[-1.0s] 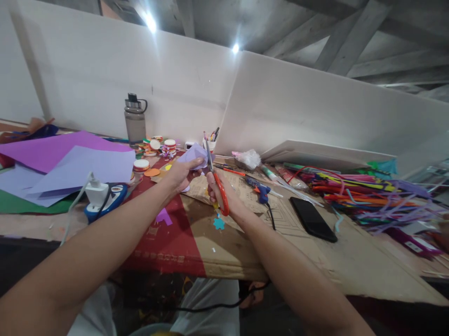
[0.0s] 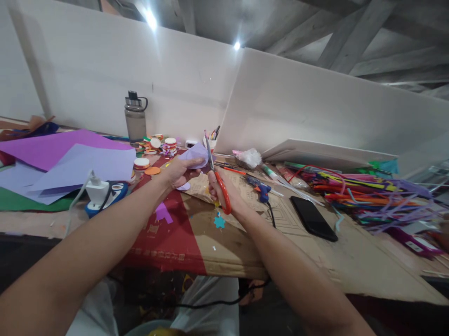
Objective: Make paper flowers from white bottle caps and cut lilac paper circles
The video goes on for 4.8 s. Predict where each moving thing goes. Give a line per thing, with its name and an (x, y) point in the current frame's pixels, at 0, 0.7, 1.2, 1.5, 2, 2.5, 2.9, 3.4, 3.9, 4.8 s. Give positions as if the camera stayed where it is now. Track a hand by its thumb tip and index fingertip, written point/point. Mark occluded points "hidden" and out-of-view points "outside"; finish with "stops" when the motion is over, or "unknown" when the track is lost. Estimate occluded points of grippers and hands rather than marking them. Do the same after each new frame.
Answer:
left hand: (204, 161)/(203, 157) (199, 161)/(198, 156) (205, 154)/(200, 155) (208, 158)/(203, 157) (205, 158)/(202, 156) (202, 158)/(200, 156) (199, 159)/(198, 155) (200, 152)/(198, 153) (205, 157)/(202, 158) (201, 155)/(199, 153)

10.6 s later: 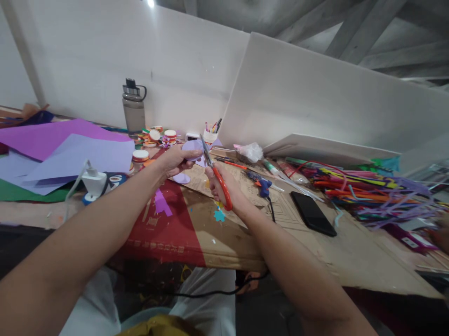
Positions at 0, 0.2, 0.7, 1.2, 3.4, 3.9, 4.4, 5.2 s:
red and yellow handled scissors: (214, 169) (214, 169) (215, 169) (215, 169) (214, 170) (216, 170) (225, 166) (227, 178)
lilac paper circle: (193, 147) (192, 147) (193, 148) (195, 148) (193, 151) (192, 153) (191, 154) (181, 176)
ring-shaped lilac paper scrap: hidden hidden hidden hidden (199, 167) (202, 179) stops
left hand: (205, 154)/(199, 152) (204, 154)/(199, 152) (207, 149)/(203, 149) (206, 151)/(204, 151) (203, 158)/(201, 155) (202, 158)/(199, 156) (197, 157)/(198, 154) (183, 168)/(181, 172)
right hand: (204, 168)/(206, 174) (204, 169)/(207, 174) (203, 170)/(207, 174) (205, 169)/(207, 174) (204, 170)/(209, 176) (207, 167)/(211, 175) (215, 164)/(217, 163) (224, 179)/(222, 171)

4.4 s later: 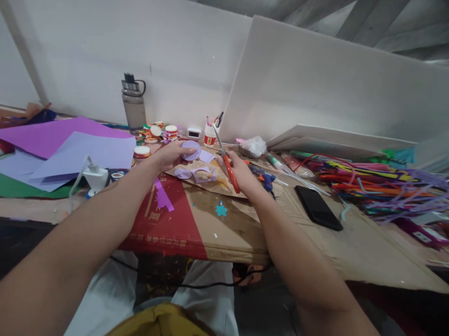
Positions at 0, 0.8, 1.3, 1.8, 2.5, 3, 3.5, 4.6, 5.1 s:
red and yellow handled scissors: (226, 161) (228, 172) (236, 175) (236, 175) (232, 178) (229, 177) (222, 163) (219, 165) (219, 165)
lilac paper circle: (191, 149) (182, 171) (182, 171) (183, 173) (185, 172) (184, 171) (192, 150) (197, 151) (197, 152)
ring-shaped lilac paper scrap: (203, 175) (203, 175) (202, 170) (189, 239) hidden hidden hidden hidden hidden
left hand: (198, 152)/(198, 149) (184, 163)/(182, 167) (182, 161)/(178, 166) (188, 169)/(184, 169) (184, 182)/(191, 167) (184, 174)/(187, 168) (200, 149)/(200, 145) (206, 150)/(206, 146) (206, 150)/(206, 147)
right hand: (216, 159)/(218, 158) (225, 174)/(223, 165) (207, 180)/(205, 181) (204, 238)/(195, 240) (239, 185)/(238, 177) (232, 183)/(228, 171) (217, 172)/(214, 160) (210, 167)/(213, 171) (209, 168)/(212, 172)

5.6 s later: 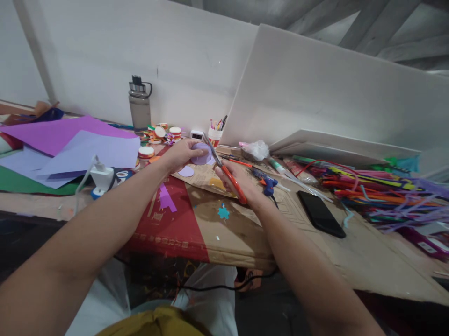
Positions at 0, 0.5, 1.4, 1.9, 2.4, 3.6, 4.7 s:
red and yellow handled scissors: (223, 167) (223, 167) (221, 171) (228, 172) (237, 182) (216, 177) (234, 182)
lilac paper circle: (201, 154) (201, 155) (199, 160) (195, 165) (186, 172) stops
lilac paper square: (208, 158) (208, 158) (208, 158) (208, 158) (208, 158) (194, 151) (185, 143)
left hand: (210, 152)/(211, 149) (210, 155)/(211, 152) (207, 161)/(206, 159) (203, 159)/(202, 159) (187, 166)/(189, 165) (189, 148)/(191, 147) (190, 144)/(186, 140)

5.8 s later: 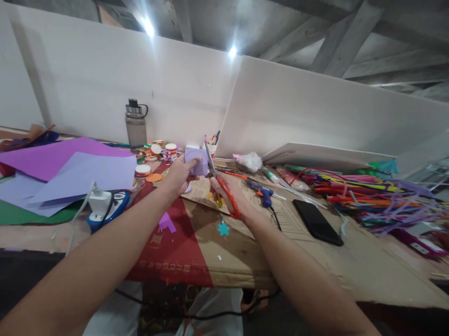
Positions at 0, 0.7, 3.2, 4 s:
left hand: (204, 158)/(200, 155) (204, 159)/(201, 156) (209, 163)/(205, 161) (209, 167)/(205, 163)

